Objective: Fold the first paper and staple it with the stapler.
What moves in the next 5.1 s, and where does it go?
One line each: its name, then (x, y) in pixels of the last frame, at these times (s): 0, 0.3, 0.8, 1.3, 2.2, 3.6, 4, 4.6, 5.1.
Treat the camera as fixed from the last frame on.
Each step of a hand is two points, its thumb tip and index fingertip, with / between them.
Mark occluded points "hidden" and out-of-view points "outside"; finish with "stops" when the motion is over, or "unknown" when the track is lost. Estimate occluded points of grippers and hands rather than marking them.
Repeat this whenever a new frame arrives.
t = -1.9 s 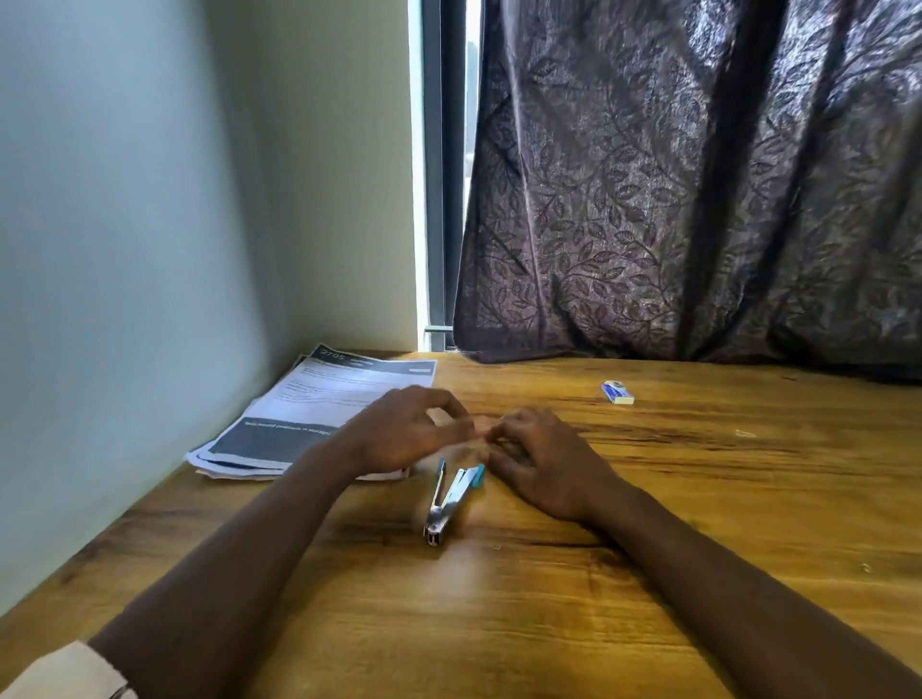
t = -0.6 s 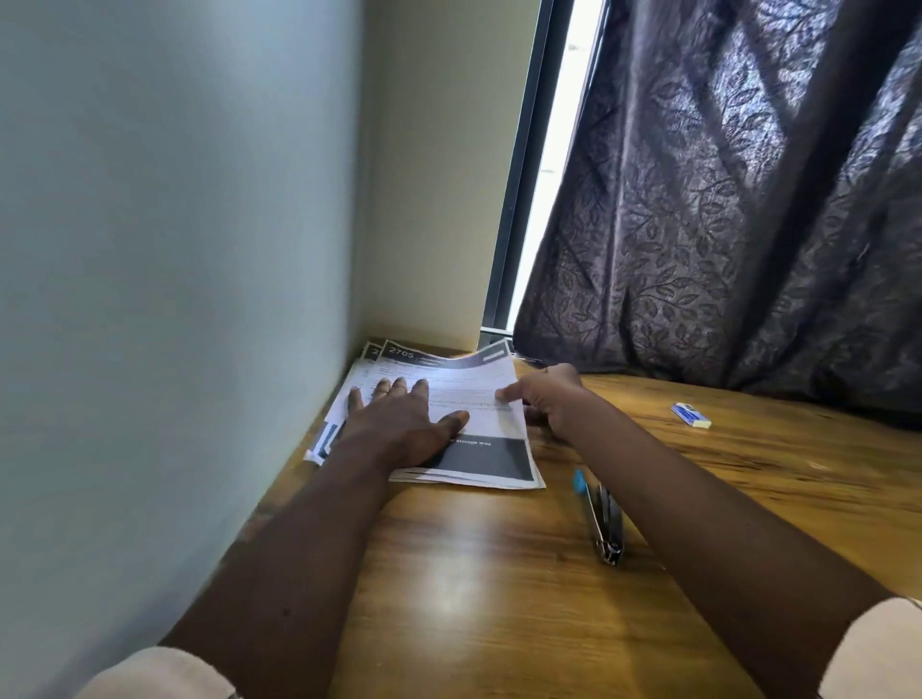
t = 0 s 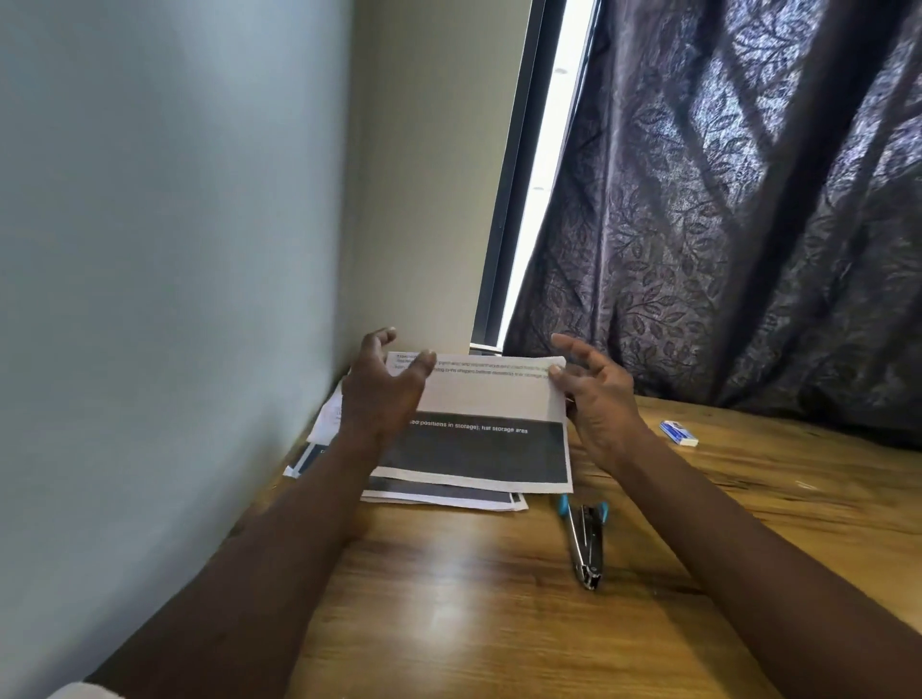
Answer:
printed paper numbered 2705: (473, 418) (544, 433) (608, 443) (771, 386) (722, 504) (732, 507) (706, 500) (700, 486) (687, 491)
left hand: (428, 352)/(397, 329) (459, 374)/(462, 335) (509, 382)/(499, 377) (613, 383)/(610, 375) (658, 499)/(642, 483) (645, 515)/(656, 474) (659, 524)/(653, 475) (683, 491)/(665, 456) (677, 490)/(616, 438)
right hand: (549, 371)/(553, 344) (585, 383)/(587, 358) (637, 387)/(640, 378) (822, 383)/(792, 375) (690, 509)/(684, 485) (786, 537)/(779, 513) (677, 482)/(671, 455) (673, 481)/(664, 452) (676, 480)/(697, 456)

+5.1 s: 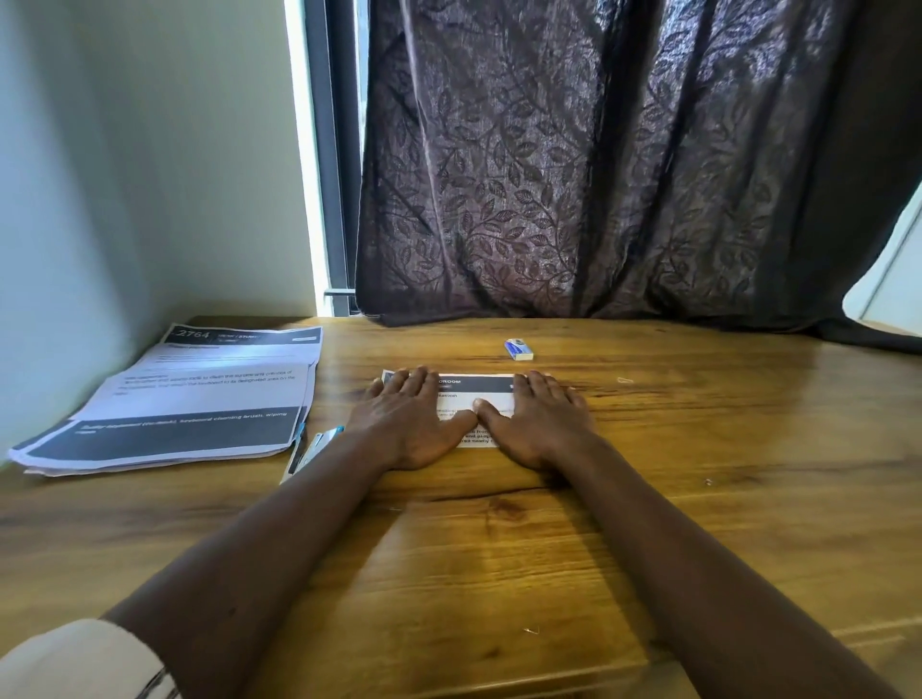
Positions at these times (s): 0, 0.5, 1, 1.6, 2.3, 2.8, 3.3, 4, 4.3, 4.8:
printed paper numbered 2705: (458, 406) (462, 408) (463, 414) (467, 409) (465, 410) (475, 408) (485, 418) (478, 423) stops
metal stapler with blue tips: (310, 454) (310, 454) (310, 454) (310, 454) (347, 359) (360, 346) (360, 346) (358, 367) (362, 365) (365, 385)
left hand: (474, 406)/(435, 365) (473, 405)/(433, 364) (440, 404)/(446, 395) (367, 426)/(321, 391) (362, 369)/(369, 361) (396, 358)/(377, 373) (382, 357)/(374, 340) (372, 378)/(380, 362) (378, 366)/(388, 370) (386, 388)/(390, 379)
right hand: (477, 396)/(518, 370) (506, 423)/(543, 387) (439, 374)/(449, 371) (428, 377)/(448, 366) (444, 362)/(445, 366) (410, 352)/(402, 334) (419, 351)/(419, 352) (397, 359)/(398, 356) (401, 365)/(387, 341) (397, 366)/(393, 358)

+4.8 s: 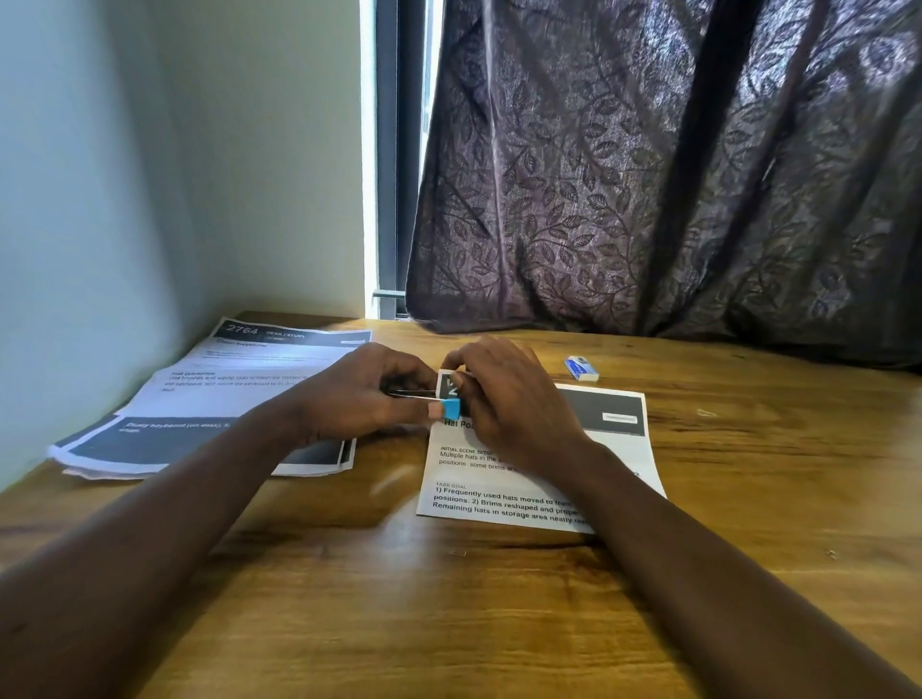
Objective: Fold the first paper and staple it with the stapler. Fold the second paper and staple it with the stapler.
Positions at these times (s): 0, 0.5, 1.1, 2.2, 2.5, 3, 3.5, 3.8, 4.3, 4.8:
printed paper numbered 2705: (540, 453) (527, 450) (509, 472) (517, 466) (521, 458) (596, 442) (689, 496) (725, 544) (713, 556) (713, 556)
metal stapler with blue tips: (428, 404) (418, 404) (414, 415) (373, 420) (373, 420) (373, 420) (373, 420) (373, 420) (373, 420) (383, 411)
left hand: (445, 406)/(449, 395) (434, 407)/(441, 398) (430, 417)/(448, 404) (430, 369)/(418, 363) (448, 387)/(438, 392) (500, 401)/(497, 408) (550, 463)/(545, 423) (557, 493)/(563, 449) (365, 348)/(331, 332) (309, 378)/(245, 347)
right hand: (458, 382)/(452, 372) (450, 389)/(442, 366) (440, 427)/(444, 403) (463, 381)/(461, 393) (482, 360)/(484, 349) (713, 432)/(722, 427) (777, 484)/(777, 467) (798, 487)/(828, 478) (440, 382)/(449, 364) (395, 383)/(398, 389)

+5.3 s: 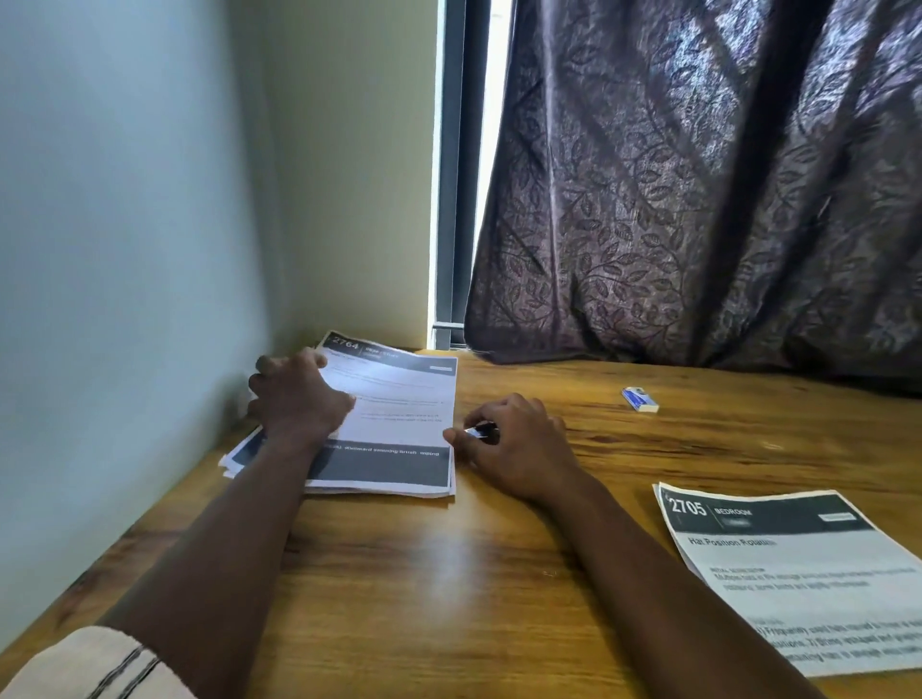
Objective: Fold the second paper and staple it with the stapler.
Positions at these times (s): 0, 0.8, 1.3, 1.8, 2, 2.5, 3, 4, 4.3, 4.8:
printed paper numbered 2764: (367, 411) (409, 338) (412, 346) (436, 394) (466, 391) (461, 402) (462, 401) (484, 372) (491, 345) (490, 311)
metal stapler with blue tips: (484, 431) (526, 439) stops
left hand: (351, 401)/(318, 367) (333, 271)/(314, 266) (339, 271)/(309, 268) (379, 293)/(375, 297) (428, 360)/(413, 324) (461, 358)/(462, 347) (449, 341)/(452, 339) (442, 334)/(441, 330) (417, 331)/(418, 325) (344, 309)/(373, 341)
right hand: (448, 427)/(466, 421) (476, 369)/(501, 338) (488, 366)/(493, 326) (512, 358)/(518, 332) (529, 347)/(530, 339) (497, 362)/(499, 339) (534, 349)/(530, 348) (530, 340)/(527, 331) (541, 337)/(538, 326) (523, 355)/(521, 331)

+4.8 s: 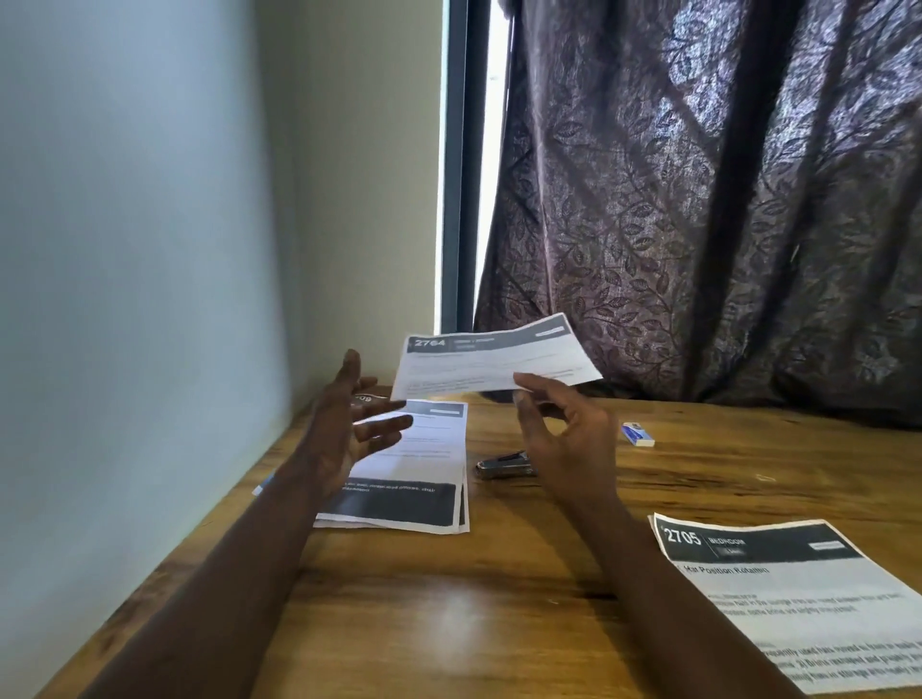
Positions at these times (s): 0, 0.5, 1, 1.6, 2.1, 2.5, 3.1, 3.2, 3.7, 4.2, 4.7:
printed paper numbered 2764: (493, 359) (420, 478) (414, 501) (408, 509) (407, 508) (407, 509) (409, 501) (415, 499) (484, 563) (510, 580) (504, 583)
metal stapler with blue tips: (507, 466) (507, 466) (507, 466) (507, 466) (507, 466) (507, 466) (507, 466) (507, 466) (507, 466) (507, 466) (567, 455)
left hand: (360, 354)/(386, 381) (347, 451)/(357, 399) (405, 460)/(406, 430) (410, 495)/(398, 450) (416, 498)/(393, 449) (419, 496)/(396, 449) (357, 441)/(357, 408) (361, 436)/(366, 410) (426, 472)/(429, 425) (443, 439)/(441, 421) (563, 465)/(558, 447)
right hand: (523, 393)/(521, 371) (497, 406)/(514, 376) (418, 504)/(427, 464) (417, 508)/(432, 461) (423, 509)/(481, 464) (421, 463)/(452, 451) (432, 446)/(451, 428) (442, 441)/(458, 428) (452, 455)/(451, 463) (466, 471)/(469, 479) (472, 471)/(474, 468)

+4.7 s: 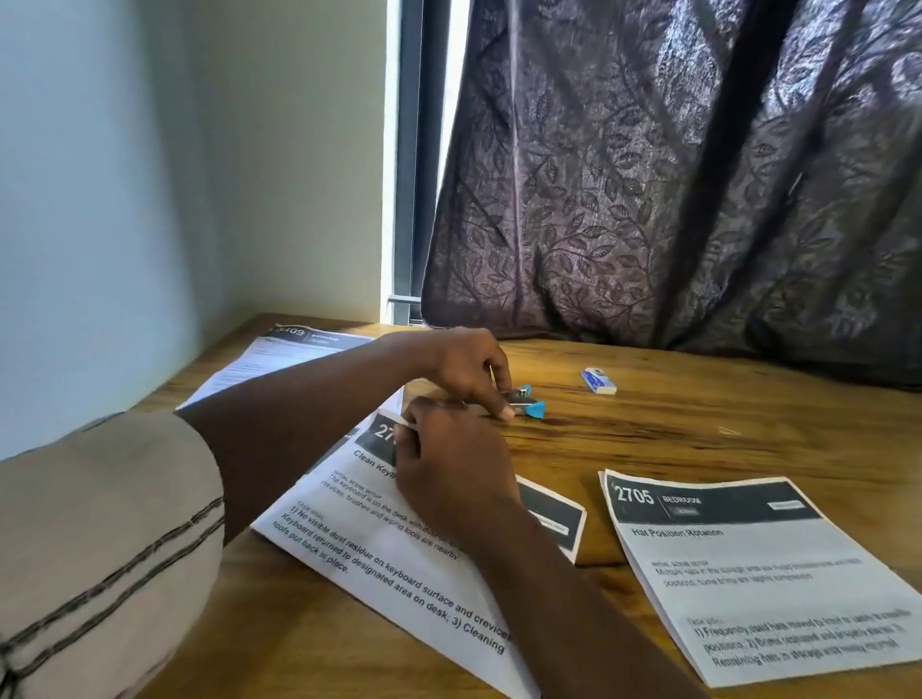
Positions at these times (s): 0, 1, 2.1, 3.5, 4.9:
printed paper numbered 2764: (429, 545) (434, 532) (426, 536) (430, 544) (399, 544)
metal stapler with blue tips: (511, 404) (253, 402) (276, 414) (283, 423) (312, 409)
left hand: (513, 413)/(510, 393) (314, 407)/(336, 398) (334, 404)/(343, 412) (331, 436)/(347, 404) (362, 415)/(363, 408)
right hand: (400, 418)/(406, 414) (388, 403)/(383, 417) (378, 406)/(372, 413) (354, 446)/(363, 386) (374, 409)/(377, 408)

